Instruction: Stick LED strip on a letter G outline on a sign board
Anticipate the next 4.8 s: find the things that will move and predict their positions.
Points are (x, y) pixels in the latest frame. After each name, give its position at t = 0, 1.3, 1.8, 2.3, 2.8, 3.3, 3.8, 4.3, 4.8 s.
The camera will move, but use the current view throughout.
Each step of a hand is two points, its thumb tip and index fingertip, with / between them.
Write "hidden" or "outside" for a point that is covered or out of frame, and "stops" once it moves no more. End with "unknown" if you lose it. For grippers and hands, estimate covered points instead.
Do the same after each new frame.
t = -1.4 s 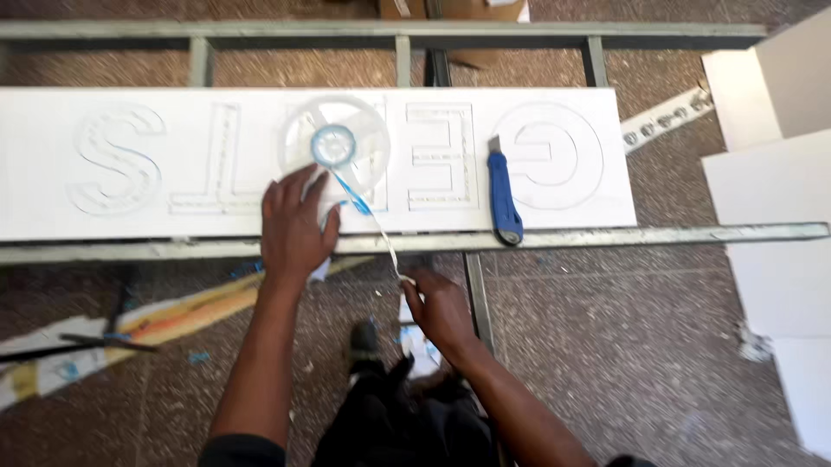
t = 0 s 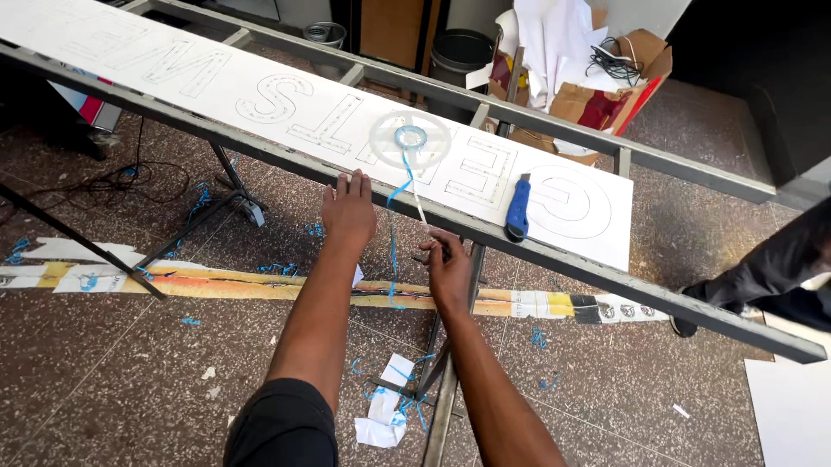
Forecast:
blue utility knife: (518, 209) (518, 209) (518, 209) (518, 209) (518, 209) (518, 209) (518, 209) (518, 209) (527, 185)
white LED strip: (425, 222) (442, 215) (466, 191) (450, 189) (464, 192) (460, 196) (460, 191) (481, 165) (529, 160)
left hand: (365, 209)/(366, 179) (367, 233)/(363, 187) (383, 216)/(368, 180) (379, 223)/(354, 173) (376, 234)/(356, 180) (380, 227)/(360, 182) (388, 216)/(363, 174) (403, 196)/(391, 175) (528, 156)/(528, 155)
right hand: (437, 243)/(431, 232) (456, 218)/(447, 222) (491, 196)/(486, 197) (472, 196)/(470, 193) (484, 196)/(480, 195) (477, 199)/(477, 201) (479, 192)/(477, 193) (501, 180)/(496, 181) (546, 169)/(536, 159)

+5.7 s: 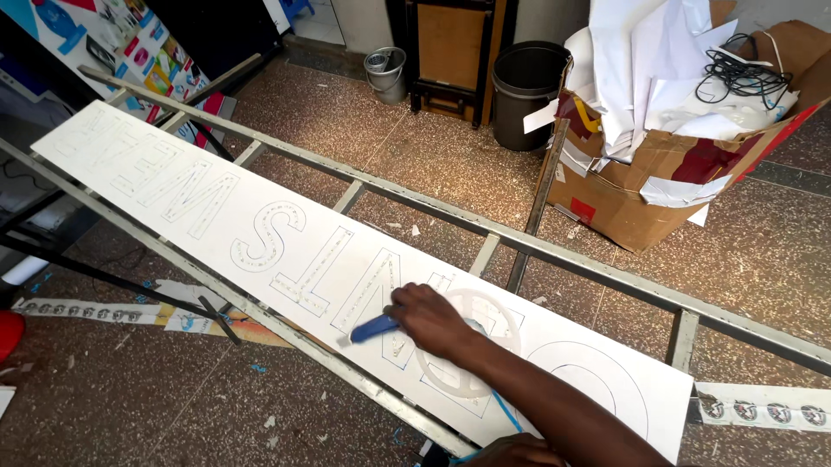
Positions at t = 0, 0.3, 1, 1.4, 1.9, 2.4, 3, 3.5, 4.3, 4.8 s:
white LED strip: hidden hidden (585, 429) (583, 420) (573, 408) (579, 412) (562, 419) (573, 408) (561, 392) (567, 388)
left hand: outside outside (574, 428)/(579, 429) (554, 413)/(572, 410) (556, 406)/(566, 400) (565, 420)/(584, 407) (459, 371)/(438, 344) (570, 410)/(567, 414) (540, 389)/(548, 375) (549, 383)/(552, 371)
right hand: (401, 330)/(394, 313) (435, 334)/(423, 306) (583, 429)/(579, 429) (580, 428)/(577, 422) (587, 423)/(582, 409) (589, 418)/(577, 421) (595, 420)/(605, 426) (595, 411)/(610, 399) (579, 412)/(585, 425) (579, 405)/(581, 415)

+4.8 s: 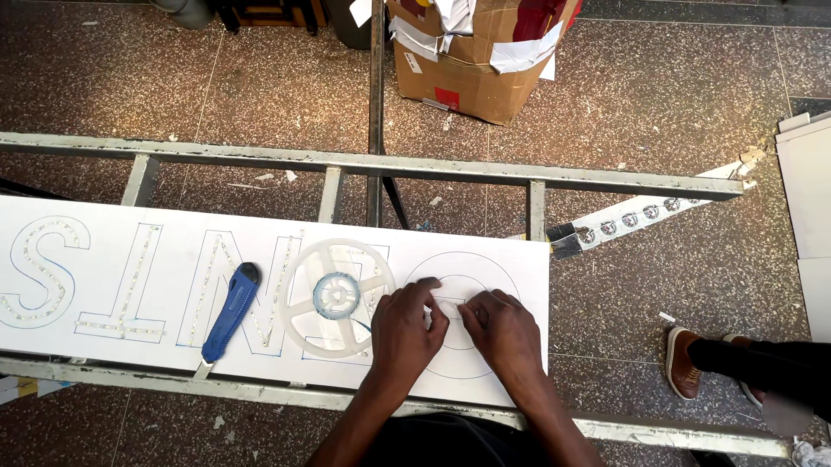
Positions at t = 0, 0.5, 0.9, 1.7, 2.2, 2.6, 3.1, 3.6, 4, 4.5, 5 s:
left hand: (430, 305)/(429, 294) (434, 312)/(444, 309) (432, 314)/(458, 304) (426, 312)/(451, 307) (434, 315)/(452, 312) (429, 313)/(448, 312) (428, 313)/(447, 312) (427, 312)/(447, 312) (429, 311)/(446, 312) (419, 312)/(435, 306) (386, 299)/(418, 295)
right hand: (465, 310)/(470, 317) (473, 306)/(474, 317) (470, 307)/(483, 316) (476, 312)/(473, 299) (472, 316)/(470, 304) (479, 315)/(475, 307) (479, 317)/(472, 308) (479, 317)/(472, 309) (479, 320)/(468, 313) (483, 322)/(468, 319) (481, 328)/(466, 308)

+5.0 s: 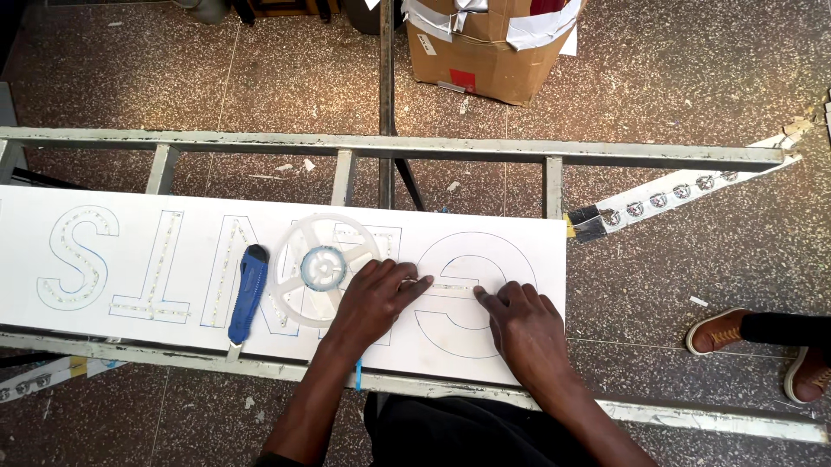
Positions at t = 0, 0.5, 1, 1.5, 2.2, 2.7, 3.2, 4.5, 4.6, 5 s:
white plastic LED strip reel: (323, 269) (323, 269) (323, 269) (323, 269) (293, 265) (294, 208) (350, 221) (606, 184) (600, 179) (572, 181)
white LED strip: (452, 287) (444, 284) (439, 282) (412, 279) (387, 292) (387, 292) (423, 297) (423, 253) (426, 251) (430, 245)
left hand: (398, 281)/(428, 277) (396, 283)/(418, 274) (389, 286)/(414, 275) (390, 289)/(392, 281) (362, 347)/(361, 339) (353, 311)/(350, 295) (408, 279)/(414, 256) (405, 258)/(411, 256) (406, 256)/(412, 254) (411, 250)/(415, 250)
right hand: (494, 310)/(478, 290) (492, 309)/(476, 289) (494, 311)/(464, 285) (460, 295)/(446, 289) (330, 217)/(354, 191) (378, 159)/(388, 157) (410, 144)/(412, 135) (528, 199)/(528, 208) (526, 202)/(527, 209) (486, 196)/(493, 186)

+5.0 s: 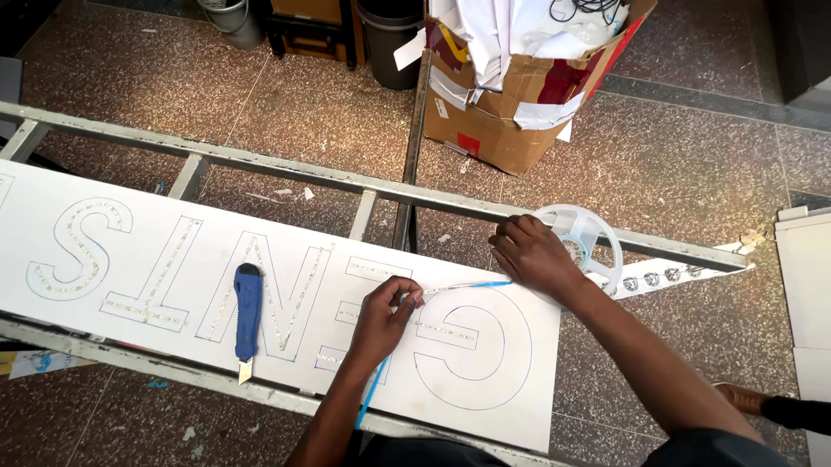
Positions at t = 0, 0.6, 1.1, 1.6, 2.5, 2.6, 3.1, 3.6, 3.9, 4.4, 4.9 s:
white LED strip: (441, 289) (424, 292) (439, 323) (430, 315) (475, 289) (476, 290) (468, 280) (422, 322) (425, 321) (417, 311) (428, 317)
blue adhesive backing ribbon: (371, 390) (381, 383) (410, 325) (389, 283) (332, 342) (331, 347) (341, 378) (294, 455) outside hidden hidden
left hand: (418, 291)/(421, 291) (419, 292)/(422, 288) (396, 332)/(392, 333) (336, 257)/(335, 255) (302, 339)/(306, 340) (299, 343)/(304, 348) (342, 398)/(341, 408) (185, 432)/(173, 440) (391, 322)/(388, 312) (412, 314)/(414, 310) (422, 314)/(423, 302)
right hand: (492, 253)/(498, 245) (420, 295)/(408, 275) (445, 277)/(439, 275) (444, 285)/(440, 284) (408, 328)/(402, 323) (407, 327)/(402, 321) (397, 305)/(401, 309) (400, 288)/(389, 277) (404, 281)/(401, 277) (415, 302)/(421, 293) (432, 312)/(440, 303)

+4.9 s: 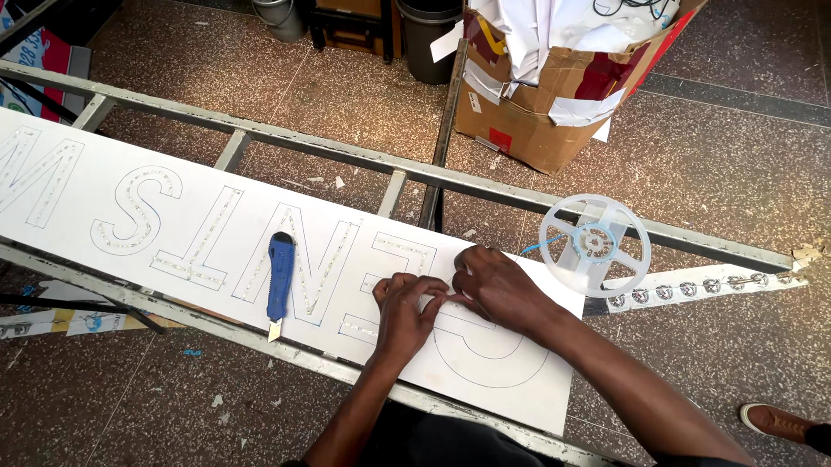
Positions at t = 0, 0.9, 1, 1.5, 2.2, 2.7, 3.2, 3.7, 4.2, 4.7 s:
left hand: (443, 297)/(445, 285) (446, 304)/(450, 286) (445, 303)/(448, 284) (444, 304)/(442, 280) (448, 306)/(451, 278) (440, 310)/(451, 303) (439, 333)/(461, 302) (440, 339)/(453, 300) stops
right hand: (454, 295)/(462, 287) (451, 293)/(457, 280) (452, 290)/(459, 282) (452, 288)/(457, 280) (460, 293)/(464, 278) (450, 304)/(448, 280) (444, 290)/(435, 273) (448, 288)/(442, 270) (458, 290)/(457, 277) (455, 298)/(451, 294)

